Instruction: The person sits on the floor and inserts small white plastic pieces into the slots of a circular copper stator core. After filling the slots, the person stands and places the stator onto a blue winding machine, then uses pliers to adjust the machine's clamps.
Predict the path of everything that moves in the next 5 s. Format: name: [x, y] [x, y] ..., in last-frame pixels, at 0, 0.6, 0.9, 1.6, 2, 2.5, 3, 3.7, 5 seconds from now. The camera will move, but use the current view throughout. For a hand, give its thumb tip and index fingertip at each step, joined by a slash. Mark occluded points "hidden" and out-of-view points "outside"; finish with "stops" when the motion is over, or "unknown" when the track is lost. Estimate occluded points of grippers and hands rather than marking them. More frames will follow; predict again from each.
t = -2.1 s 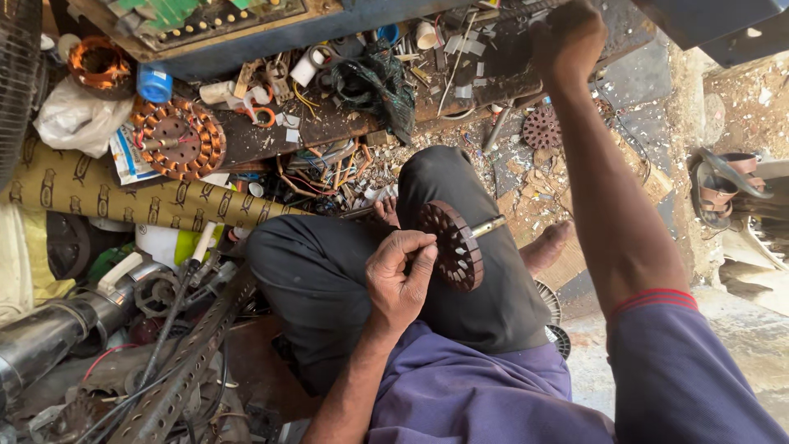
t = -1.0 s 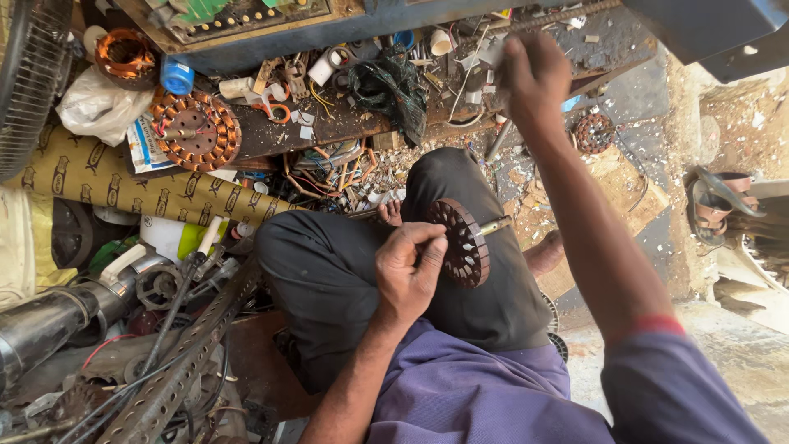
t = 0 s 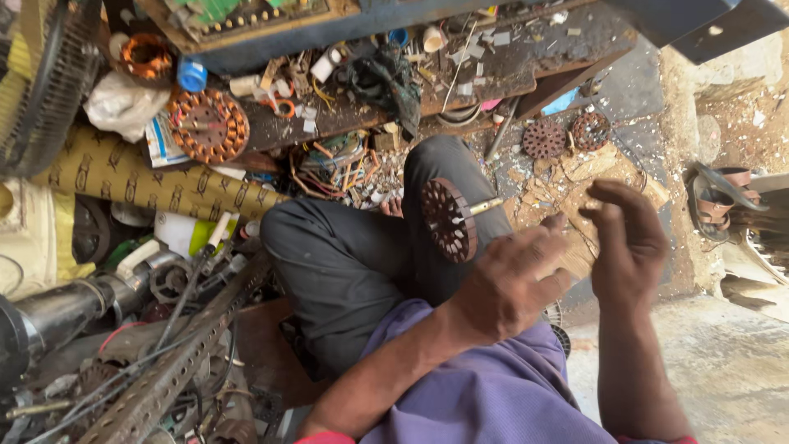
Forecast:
small white plastic slot insert: [483, 234] [498, 257] [505, 269] [449, 207] hidden hidden hidden hidden hidden
left hand: [548, 280]/[555, 272] [513, 264]/[511, 258] [497, 280]/[504, 268] [441, 205]/[443, 197] [457, 212]/[457, 199] [451, 209]/[449, 202] [454, 216]/[452, 201] [443, 210]/[442, 202] [439, 214]/[438, 205]
right hand: [599, 210]/[595, 194] [521, 273]/[522, 268] [515, 269]/[514, 261] [462, 230]/[460, 207] [470, 241]/[470, 211] [470, 242]/[468, 211] [501, 162]/[506, 152] [473, 44]/[480, 42] [509, 41]/[505, 39]

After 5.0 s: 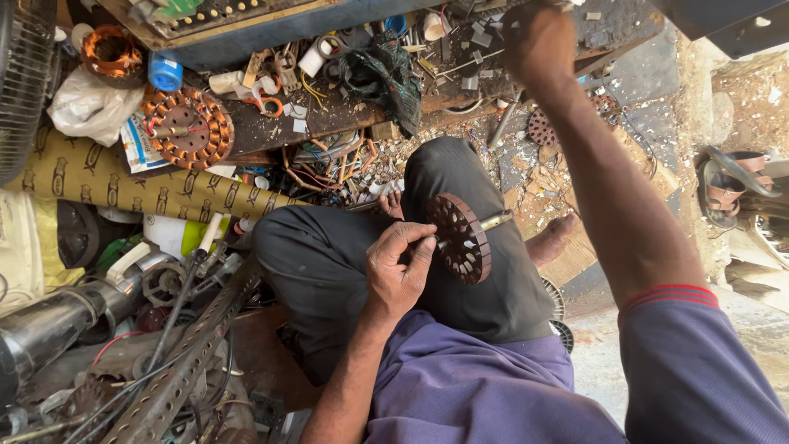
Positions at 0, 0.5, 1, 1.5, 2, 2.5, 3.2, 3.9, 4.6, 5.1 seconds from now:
round slotted stator core with shaft: [460, 238] [460, 238] [460, 238] [460, 238] [460, 238] [460, 238] [460, 238] [460, 238] [453, 245] [454, 221]
small white plastic slot insert: hidden hidden hidden [476, 246] [476, 274] [480, 285] [472, 287] [480, 288] [447, 236] hidden
left hand: [432, 236]/[431, 227] [433, 236]/[431, 228] [429, 240]/[425, 228] [460, 260]/[453, 247] [472, 279]/[466, 272] [479, 309]/[481, 299] [471, 301]/[467, 273] [474, 311]/[474, 301] [444, 234]/[444, 224] [463, 236]/[462, 224]
right hand: [508, 29]/[505, 27] [497, 25]/[496, 26] outside/[502, 8] [490, 243]/[489, 245] [483, 278]/[484, 265] [489, 277]/[485, 272] [479, 296]/[482, 287] [488, 279]/[488, 277] [473, 249]/[471, 220] [479, 260]/[478, 225]

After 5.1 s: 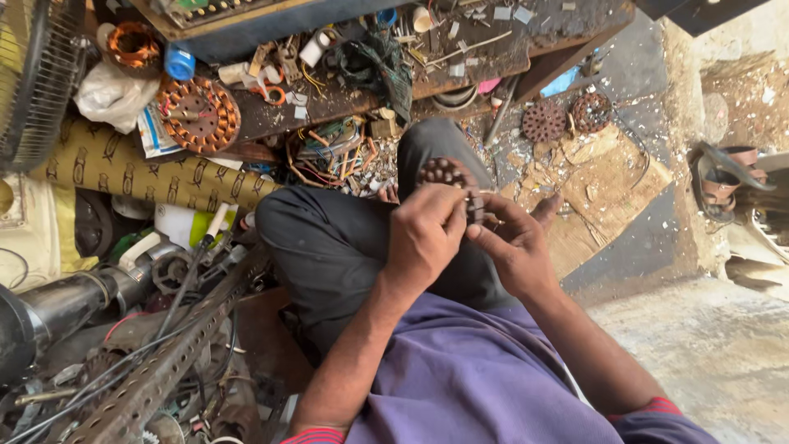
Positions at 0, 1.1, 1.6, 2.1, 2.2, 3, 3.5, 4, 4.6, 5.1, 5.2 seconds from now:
small white plastic slot insert: hidden hidden hidden hidden hidden hidden [492, 224] [487, 275] [477, 274] [494, 269] [494, 268]
left hand: [458, 207]/[457, 195] [487, 249]/[465, 196] [485, 244]/[463, 193] [494, 233]/[456, 190] [496, 233]/[460, 187] [431, 242]/[390, 199] [469, 274]/[459, 253] [486, 276]/[481, 271] [477, 271]/[474, 270] [494, 277]/[489, 270] [491, 277]/[487, 270]
right hand: [474, 235]/[473, 202] [457, 38]/[461, 28] [431, 27]/[426, 5] [430, 32]/[424, 13] [428, 34]/[423, 13] unknown

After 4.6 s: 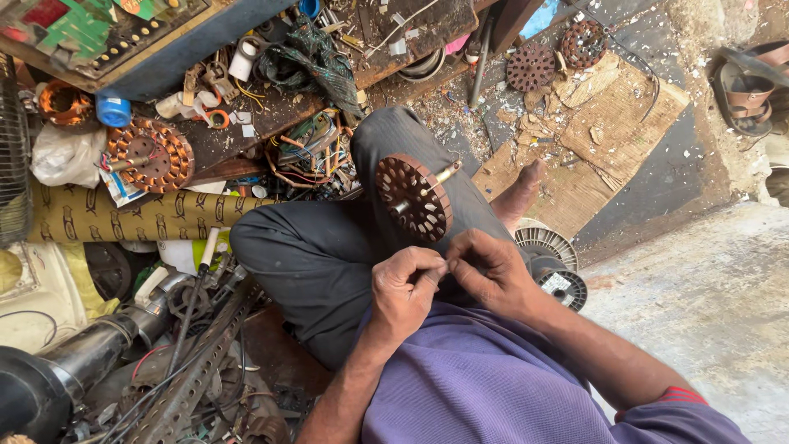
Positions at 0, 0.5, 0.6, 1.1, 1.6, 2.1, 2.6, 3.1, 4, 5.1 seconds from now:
dark green rag: [314, 64] [314, 64] [314, 64] [314, 64] [314, 64] [314, 64] [314, 64] [314, 64] hidden [132, 134]
white cylindrical capacitor: [243, 60] [243, 60] [243, 60] [243, 60] [243, 60] [243, 60] [243, 60] [243, 60] [243, 60] [254, 88]
left hand: [444, 263]/[439, 262] [454, 269]/[446, 263] [452, 269]/[446, 263] [423, 210]/[418, 203] [420, 210]/[413, 200] [412, 211]/[410, 201] [408, 223]/[406, 204] [353, 140]/[297, 95] unknown
right hand: [456, 265]/[454, 261] [468, 274]/[468, 257] [463, 269]/[466, 261] [446, 228]/[440, 198] [443, 232]/[435, 201] [441, 232]/[433, 197] [443, 229]/[439, 198] [449, 231]/[443, 184] [458, 229]/[448, 192] [453, 232]/[444, 192]

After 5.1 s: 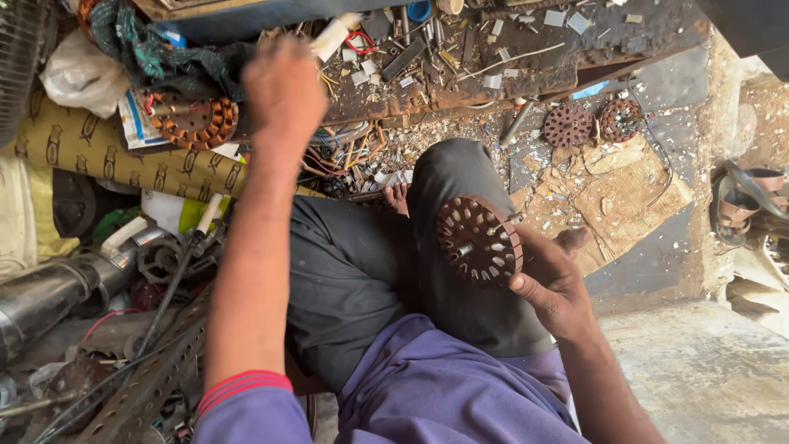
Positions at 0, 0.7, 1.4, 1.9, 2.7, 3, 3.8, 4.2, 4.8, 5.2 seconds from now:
round slotted stator core with shaft: [480, 242] [485, 237] [487, 240] [490, 238] [487, 229] [472, 223] [506, 251] [697, 285] [655, 201] [678, 201]
metal scissors with dark handles: hidden [252, 57] [267, 49] stops
white cylindrical capacitor: [330, 37] [334, 20] stops
left hand: [303, 61]/[298, 44] [322, 50]/[324, 22] [438, 45]/[447, 3] [501, 39]/outside [407, 68]/[411, 47] [296, 242]/[289, 230] outside [359, 331]/[349, 315] [401, 183]/[403, 172] [388, 149]/[385, 142]
right hand: [515, 281]/[514, 235] [516, 278]/[519, 238] [518, 283]/[514, 241] [522, 280]/[515, 240] [521, 272]/[519, 230] [508, 258]/[508, 212] [520, 276]/[540, 194] [774, 305]/[747, 234] [721, 201]/[687, 160] [749, 204]/[711, 168]

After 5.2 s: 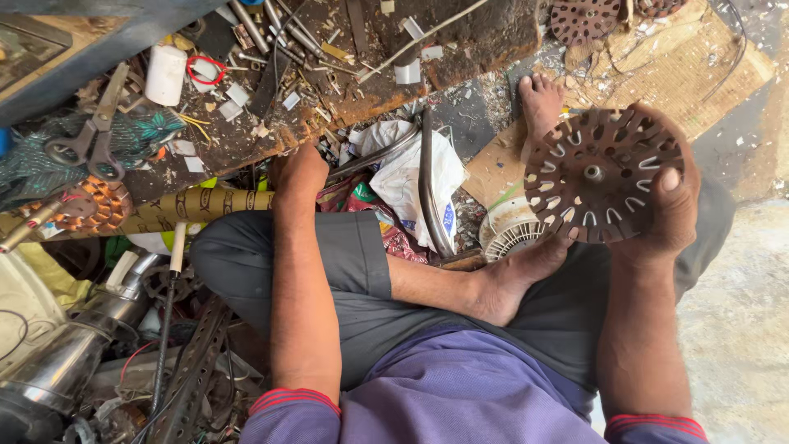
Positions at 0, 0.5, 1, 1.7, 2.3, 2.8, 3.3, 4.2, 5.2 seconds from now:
round slotted stator core with shaft: [602, 175] [678, 169] [704, 197] [696, 217] [694, 218] [692, 210] [606, 239] hidden hidden
small dark metal tool: hidden hidden hidden [436, 227] [444, 214] [455, 188] hidden hidden hidden
left hand: [313, 157]/[310, 148] [338, 156]/[328, 135] [372, 233]/[363, 199] [448, 241]/[447, 208] [468, 225]/[471, 194] [465, 203]/[467, 173] [524, 298]/[519, 180] outside unknown
right hand: [676, 176]/[643, 115] [760, 188]/[727, 136] outside/[786, 134] outside/[774, 163] outside/[762, 166] outside/[758, 157] [713, 229]/[655, 133] unknown

